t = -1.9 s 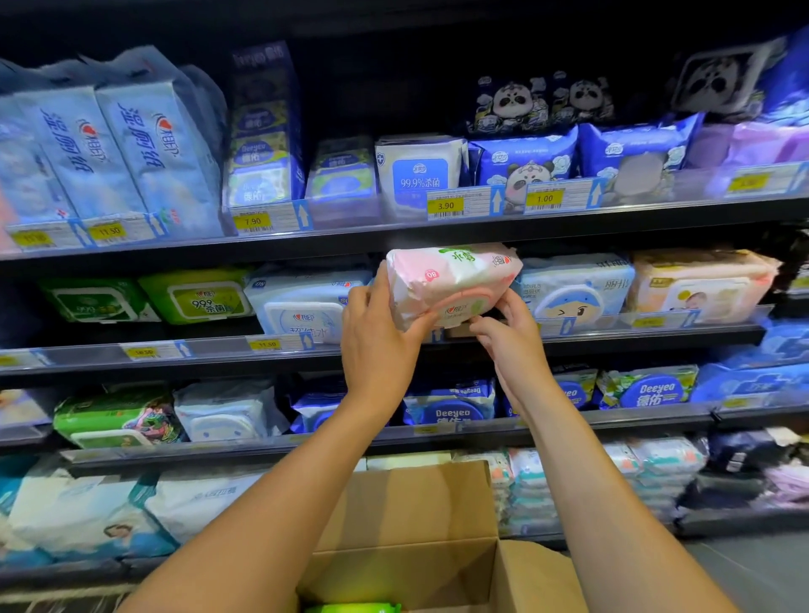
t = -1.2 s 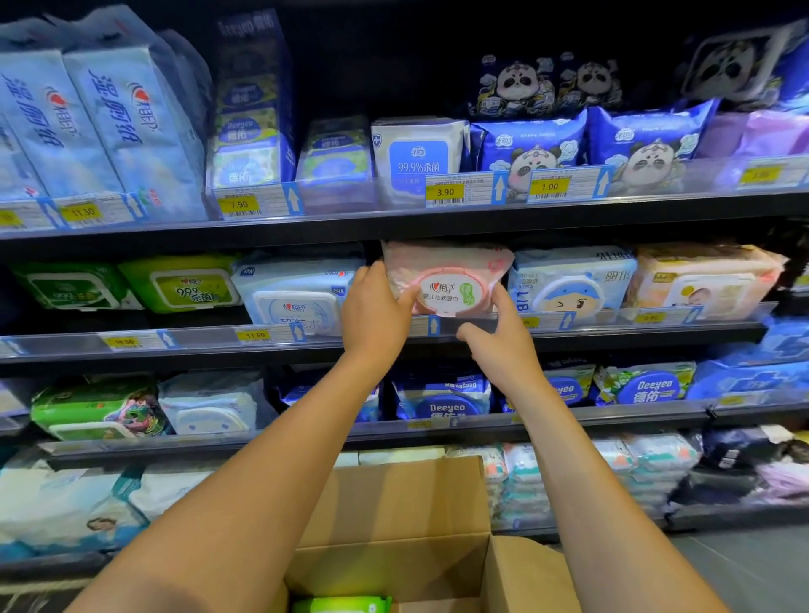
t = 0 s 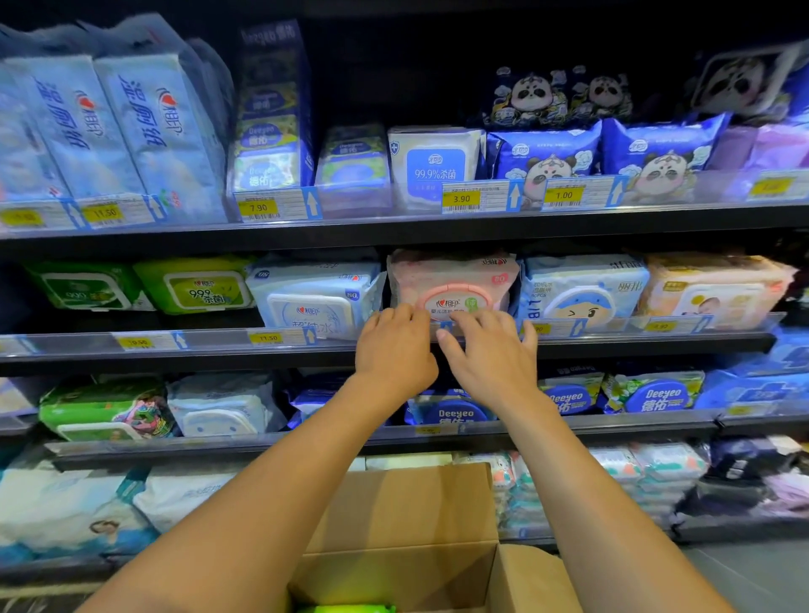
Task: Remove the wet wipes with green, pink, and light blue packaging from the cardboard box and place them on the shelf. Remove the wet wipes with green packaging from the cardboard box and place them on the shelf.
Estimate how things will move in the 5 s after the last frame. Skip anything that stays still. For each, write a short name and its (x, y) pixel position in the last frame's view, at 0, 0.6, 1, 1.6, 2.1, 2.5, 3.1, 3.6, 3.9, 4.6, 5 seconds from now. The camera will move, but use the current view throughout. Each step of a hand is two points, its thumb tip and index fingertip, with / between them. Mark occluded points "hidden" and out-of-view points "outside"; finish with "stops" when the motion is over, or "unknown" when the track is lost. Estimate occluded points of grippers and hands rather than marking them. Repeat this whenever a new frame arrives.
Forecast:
pink wet wipes pack: (451, 288) (446, 278) stops
left hand: (423, 349)/(423, 317) (421, 344)/(423, 312) (419, 347)/(419, 311) (404, 377)/(415, 312) (323, 560)/(321, 488) outside/(302, 602) outside outside outside outside outside
right hand: (446, 327)/(452, 318) (447, 304)/(448, 318) (428, 300)/(438, 300) (447, 356)/(453, 311) (403, 546)/(403, 479) outside/(384, 590) outside outside outside outside outside

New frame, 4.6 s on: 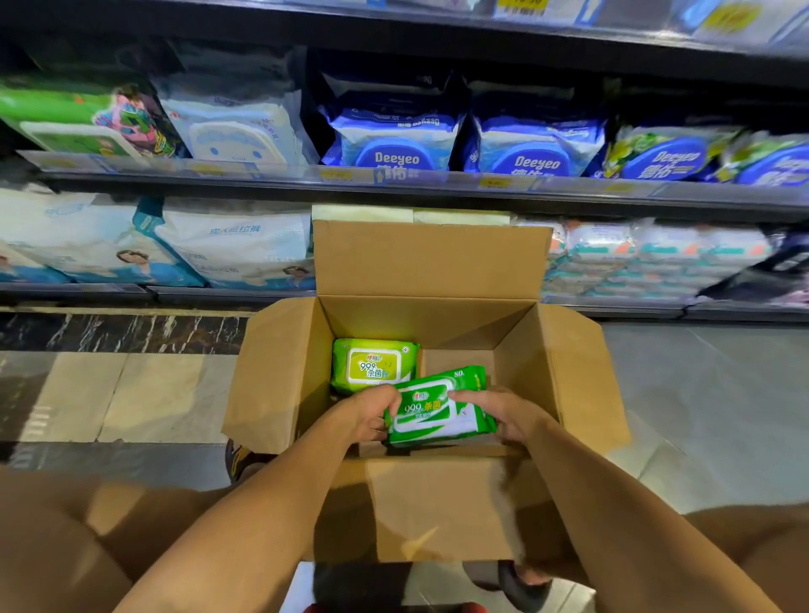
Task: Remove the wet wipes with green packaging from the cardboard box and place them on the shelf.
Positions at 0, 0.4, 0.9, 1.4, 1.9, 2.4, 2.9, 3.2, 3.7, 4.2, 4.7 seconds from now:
dark green wet wipes pack: (439, 407) (464, 389) (470, 374) (473, 381) (470, 379) (469, 378) (469, 377) (476, 363) (478, 319) (295, 136) (54, 52)
lime green wet wipes pack: (374, 364) (374, 364) (376, 364) (387, 384) (386, 384) (390, 380) (383, 368) (375, 350) (268, 270) (35, 201) outside
left hand: (397, 419)/(406, 413) (408, 404)/(417, 394) (364, 382)/(354, 369) (380, 390)/(360, 402) (386, 384)/(373, 396) (396, 374)/(378, 382) (391, 364)/(365, 361) (373, 352)/(357, 338) (246, 279)/(244, 262) outside/(10, 175) outside
right hand: (443, 402)/(450, 406) (475, 386)/(481, 382) (468, 375)/(502, 367) (468, 388)/(498, 375) (470, 382)/(491, 369) (468, 385)/(491, 372) (465, 379)/(504, 367) (468, 362)/(506, 344) (489, 288)/(519, 294) (368, 119)/(404, 105) (230, 72)/(262, 49)

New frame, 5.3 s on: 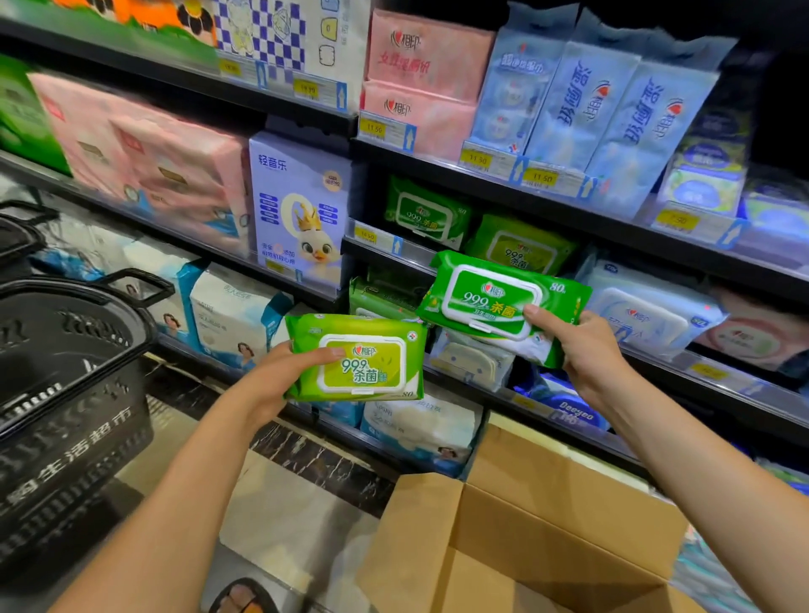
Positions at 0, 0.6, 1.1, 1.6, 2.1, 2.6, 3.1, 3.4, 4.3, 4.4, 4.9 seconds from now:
dark green wet wipes pack: (503, 305) (456, 222) (449, 220) (447, 227) (456, 237) (450, 234) (417, 223) (406, 218) (413, 218) stops
lime green wet wipes pack: (356, 358) (366, 345) (367, 342) (366, 340) (369, 340) (371, 340) (368, 335) (370, 329) (457, 318) (473, 306) (531, 260)
left hand: (346, 358)/(343, 341) (354, 340)/(348, 330) (351, 338)/(345, 327) (352, 335)/(346, 325) (359, 335)/(348, 325) (362, 341)/(355, 327) (363, 333)/(349, 319) (360, 326)/(353, 316) (452, 321)/(433, 298) (466, 315)/(447, 288) (510, 266)/(458, 244)
right hand: (524, 313)/(531, 308) (475, 252)/(506, 214) (472, 245)/(498, 210) (468, 251)/(493, 223) (481, 257)/(508, 256) (486, 259)/(493, 224) (455, 244)/(459, 207) (444, 241)/(448, 203) (486, 337)/(511, 265) (504, 329)/(532, 277) (548, 287)/(591, 257)

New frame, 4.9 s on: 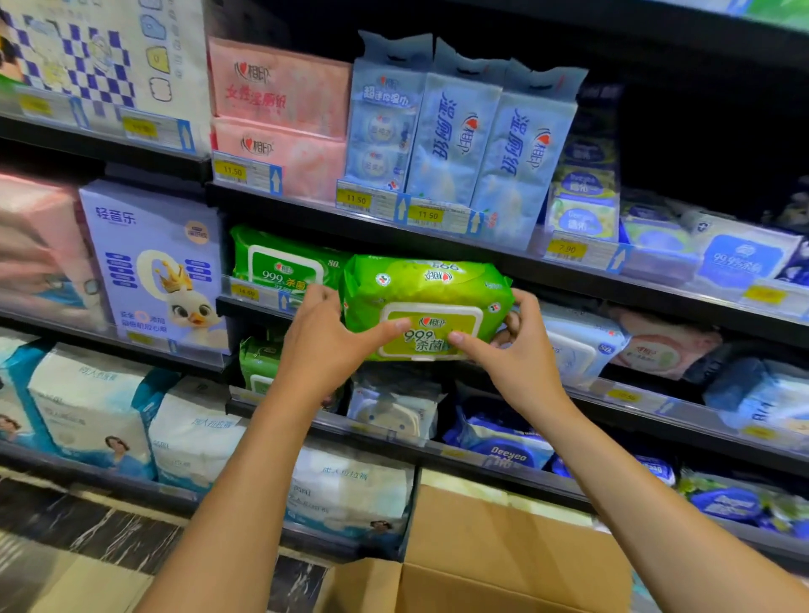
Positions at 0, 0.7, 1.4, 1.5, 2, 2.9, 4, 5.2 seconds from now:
dark green wet wipes pack: (288, 268) (288, 268) (288, 268) (288, 268) (288, 268) (293, 272) (298, 273) (305, 274)
lime green wet wipes pack: (427, 307) (424, 289) (424, 295) (423, 297) (426, 295) (426, 302) (412, 299) (398, 296)
left hand: (403, 318)/(347, 295) (389, 318)/(366, 281) (381, 325)/(344, 281) (379, 325)/(342, 283) (391, 316)/(352, 280) (307, 295)/(259, 264) (294, 281)/(259, 266) (307, 288)/(302, 250)
right hand: (448, 336)/(489, 297) (454, 330)/(486, 305) (461, 341)/(485, 314) (460, 342)/(482, 315) (454, 335)/(481, 315) (457, 322)/(496, 295) (438, 312)/(467, 286) (409, 316)/(417, 281)

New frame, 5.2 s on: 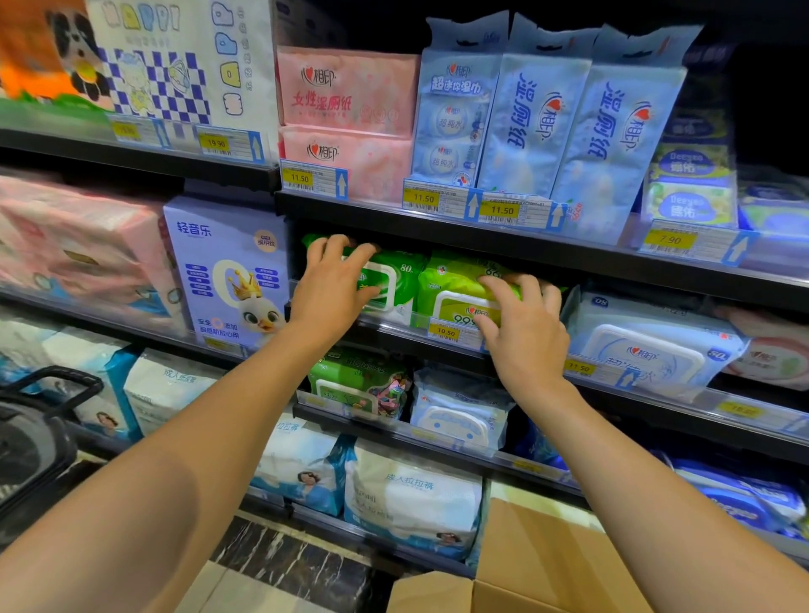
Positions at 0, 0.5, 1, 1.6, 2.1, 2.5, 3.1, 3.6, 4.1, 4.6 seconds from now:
light blue wet wipes pack with white lid: (654, 346) (654, 346) (654, 346) (647, 340) (636, 336) (634, 333) (623, 335) stops
left hand: (372, 292)/(366, 254) (381, 307)/(371, 256) (567, 386)/(561, 327) (603, 357)/(579, 313) (585, 351)/(569, 307) (643, 387)/(644, 355) (686, 399)/(672, 364) (741, 442)/(729, 391) outside outside
right hand: (479, 319)/(487, 282) (487, 332)/(495, 283) (681, 409)/(702, 361) (697, 370)/(723, 352) (690, 359)/(718, 363) (764, 380)/(752, 389) (745, 367)/(749, 371) outside outside outside

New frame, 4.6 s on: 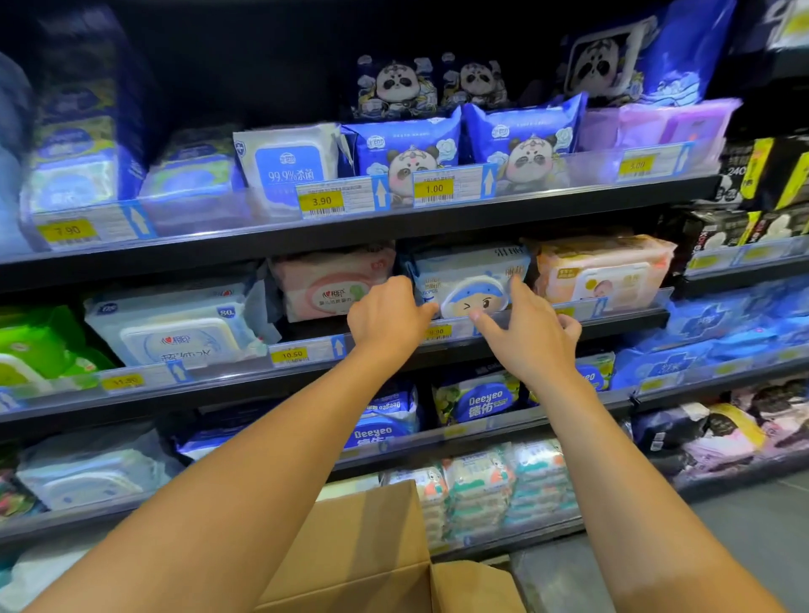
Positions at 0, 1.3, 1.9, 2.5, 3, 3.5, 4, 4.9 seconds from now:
left hand: (438, 300)/(408, 308) (448, 297)/(420, 307) (451, 366)/(428, 311) (461, 454)/(459, 401) (462, 420)/(433, 397) (467, 426)/(458, 413) (462, 428)/(459, 403) (471, 443)/(463, 408)
right hand: (478, 306)/(513, 277) (546, 312)/(584, 275) (571, 398)/(597, 351) (543, 437)/(560, 386) (510, 410)/(524, 375) (525, 408)/(537, 378) (532, 408)/(553, 381) (505, 447)/(519, 401)

